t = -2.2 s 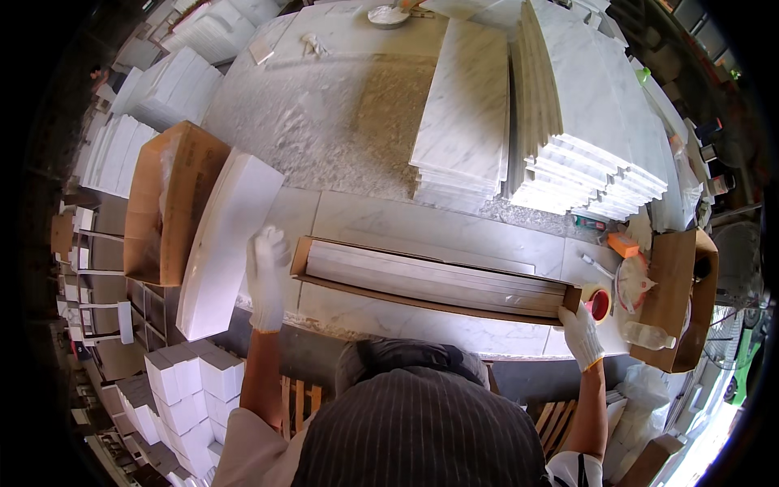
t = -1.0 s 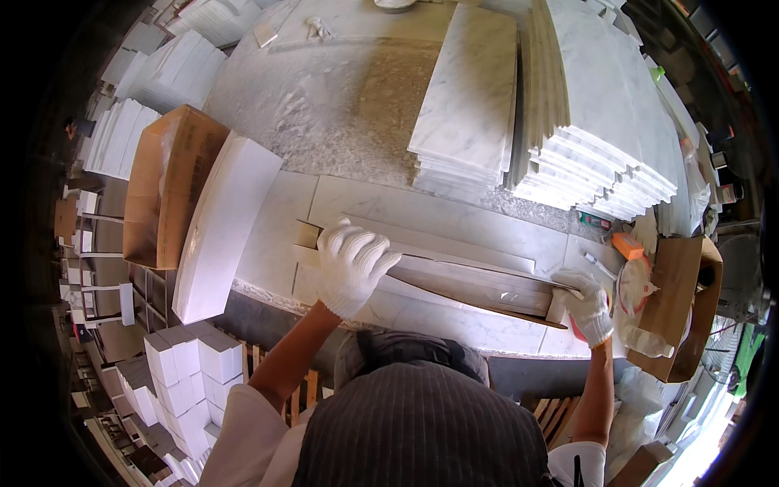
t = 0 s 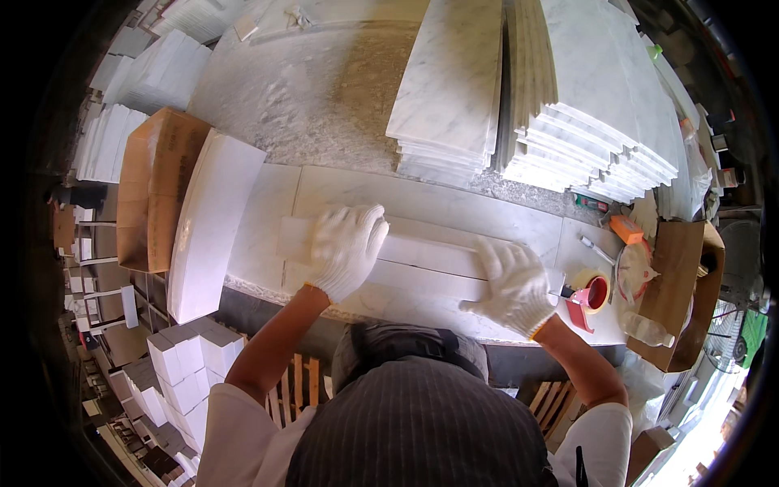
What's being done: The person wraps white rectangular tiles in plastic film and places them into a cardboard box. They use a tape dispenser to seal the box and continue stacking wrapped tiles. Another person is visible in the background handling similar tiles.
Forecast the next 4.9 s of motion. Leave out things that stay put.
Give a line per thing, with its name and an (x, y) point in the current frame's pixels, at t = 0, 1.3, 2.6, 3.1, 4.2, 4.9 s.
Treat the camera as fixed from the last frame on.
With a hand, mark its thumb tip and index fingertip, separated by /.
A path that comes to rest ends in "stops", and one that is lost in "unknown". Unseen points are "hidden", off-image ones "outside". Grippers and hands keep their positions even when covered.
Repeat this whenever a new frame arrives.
long white cardboard box of tiles: (424, 262) (446, 271) (377, 258) (377, 258) (385, 263) (406, 270)
red tape dispenser: (588, 296) (582, 297) (424, 292) (402, 292) (385, 270) (492, 299)
left hand: (383, 226)/(378, 212) (367, 231)/(359, 228) (369, 270)/(385, 278) (309, 251)/(320, 255) (294, 251)/(299, 218) (334, 268)/(340, 224)
right hand: (461, 301)/(482, 238) (576, 314)/(592, 298) (436, 329)/(430, 280) (423, 326)/(417, 279) (371, 291)/(387, 263) (496, 316)/(500, 281)

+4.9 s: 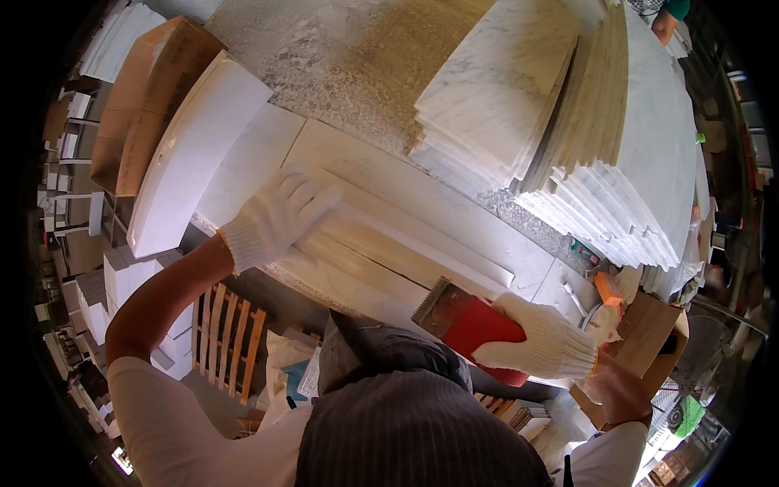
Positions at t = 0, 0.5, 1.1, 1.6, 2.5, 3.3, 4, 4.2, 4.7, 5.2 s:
long white cardboard box of tiles: (389, 265) (409, 269) (414, 270) (401, 273) (396, 261) (394, 275) (381, 297) (390, 280) (388, 279) (389, 286)
red tape dispenser: (472, 329) (557, 364) (535, 320) (547, 341) (550, 348) stops
left hand: (315, 243)/(336, 199) (491, 352)/(522, 305) (507, 339)/(503, 334) (519, 352)/(551, 320) (286, 156)/(301, 179) (328, 199)/(326, 217) (295, 219)/(295, 213) (283, 213)/(289, 195) (264, 253)/(263, 221) (270, 265)/(268, 232)
right hand: (477, 355)/(487, 314) (568, 384)/(571, 362) (521, 334)/(533, 330) (543, 352)/(564, 346) (534, 309)/(527, 297) (494, 295)/(480, 306) (489, 328)/(482, 316) (495, 332)/(500, 312) (492, 345)/(507, 327) (509, 348)/(514, 318)

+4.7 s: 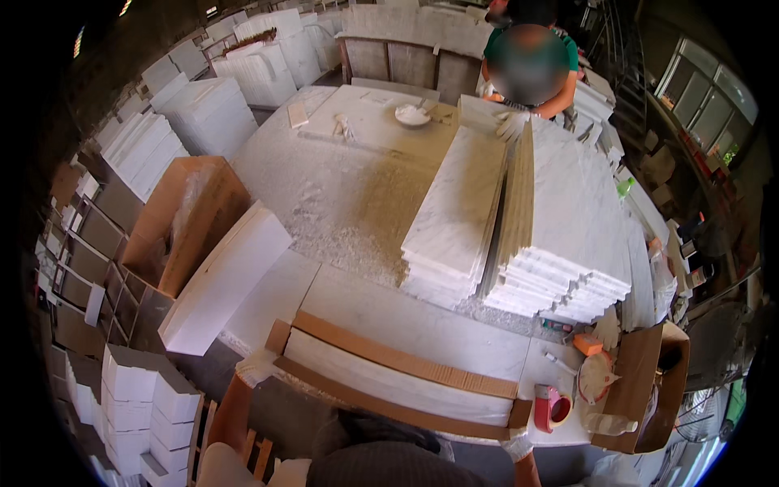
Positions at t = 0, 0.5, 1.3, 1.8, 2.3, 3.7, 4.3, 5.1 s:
long white cardboard box of tiles: (396, 384) (398, 379) (407, 387) (395, 381) (396, 383) (406, 388) (374, 375) (374, 375)
red tape dispenser: (553, 409) (553, 409) (553, 409) (553, 409) (553, 409) (513, 390) (420, 404) (413, 401)
left hand: (287, 368)/(284, 344) (303, 367)/(303, 338) (350, 363)/(345, 363) (348, 336)/(346, 311) (320, 327)/(309, 313) (368, 392)/(377, 346) (372, 391)/(379, 358) (281, 319)/(289, 328)
right hand: (498, 420)/(507, 403) (510, 410)/(509, 389) (468, 428)/(480, 383) (419, 404)/(436, 366) (466, 418)/(484, 381) (517, 420)/(522, 371) (427, 432)/(420, 408) (427, 422)/(420, 392)

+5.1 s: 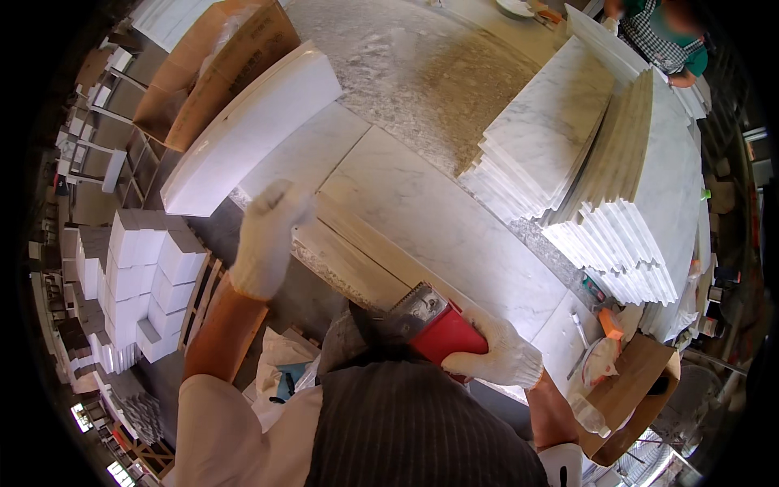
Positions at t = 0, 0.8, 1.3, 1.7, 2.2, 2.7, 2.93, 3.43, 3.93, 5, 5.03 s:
long white cardboard box of tiles: (404, 285) (396, 291) (409, 287) (422, 303) (416, 297) (412, 293) (415, 295) (432, 305) (408, 291) (286, 202) (283, 192)
red tape dispenser: (438, 329) (417, 303) (412, 300) (433, 324) (543, 393) (521, 371) (534, 358) (554, 362) (551, 370) stops
left hand: (302, 191)/(309, 204) (316, 201)/(326, 193) (315, 258)/(329, 187) (335, 266)/(366, 207) (483, 373)/(517, 329) (510, 374)/(513, 367) (510, 374)/(506, 367) (399, 223)/(398, 195) (326, 194)/(341, 189) (200, 239)/(206, 234) (198, 243)/(205, 239)
right hand: (447, 362)/(449, 320) (421, 326)/(432, 300) (417, 319)/(425, 287) (446, 343)/(452, 312) (555, 410)/(559, 395) (525, 378)/(532, 371) (518, 368)/(527, 366) (544, 363)/(560, 356) (527, 334)/(521, 318) (424, 137)/(432, 150) (412, 124)/(415, 136)

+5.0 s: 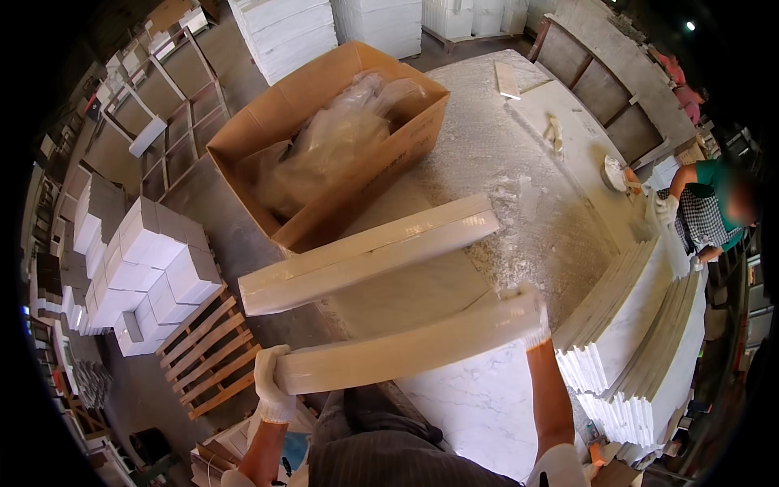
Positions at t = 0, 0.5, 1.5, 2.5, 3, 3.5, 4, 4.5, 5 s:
long white cardboard box of tiles: (411, 348) (404, 335) (411, 267) (423, 283) (423, 283) (423, 283) hidden hidden hidden
left hand: (285, 358)/(290, 352) (278, 364)/(297, 364) (334, 314)/(339, 326) (461, 440)/(456, 433) (457, 447)/(457, 440) (422, 412)/(421, 407) (460, 441)/(458, 434) (481, 452)/(471, 442) (483, 462)/(474, 452)
right hand: (525, 299)/(523, 310) (498, 301)/(497, 289) (421, 251)/(443, 246) (492, 444)/(484, 436) (540, 421)/(556, 415) (455, 423)/(470, 412) (390, 481)/(386, 481) outside/(431, 484) outside

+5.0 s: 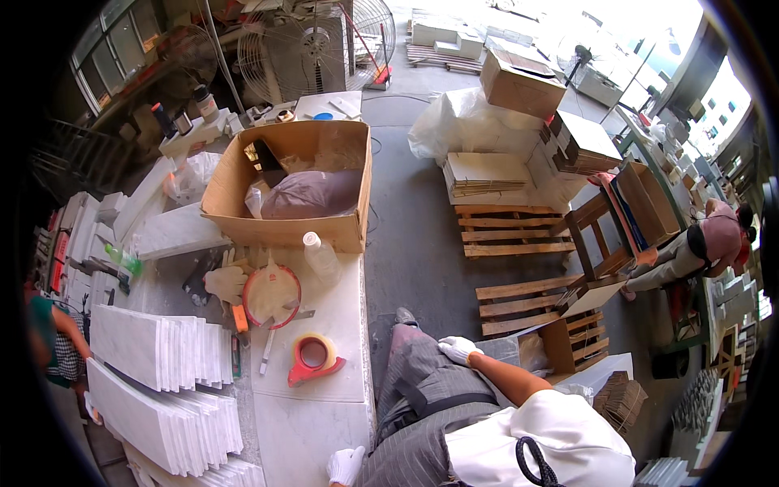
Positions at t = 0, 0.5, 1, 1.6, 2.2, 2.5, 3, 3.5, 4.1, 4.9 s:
bundle of flattened white cartons: (487, 174) (487, 174) (487, 174) (487, 174) (487, 174) (487, 174) (485, 178) (493, 164) (495, 175) (524, 228)
left hand: (362, 447)/(364, 457) (387, 305)/(383, 317) (424, 228)/(418, 233) (415, 203)/(409, 206) (452, 196)/(450, 192) (453, 199)/(451, 195) (449, 192)/(447, 189) (449, 193)/(446, 191) (446, 151)/(439, 168) (504, 162)/(503, 173)
right hand: (437, 343)/(438, 340) (441, 268)/(440, 270) (447, 218)/(443, 222) (483, 222)/(481, 232) (498, 192)/(498, 197) (497, 193)/(498, 196) (484, 199)/(487, 201) (485, 164)/(481, 171) (499, 179)/(498, 187) (543, 187)/(537, 196)

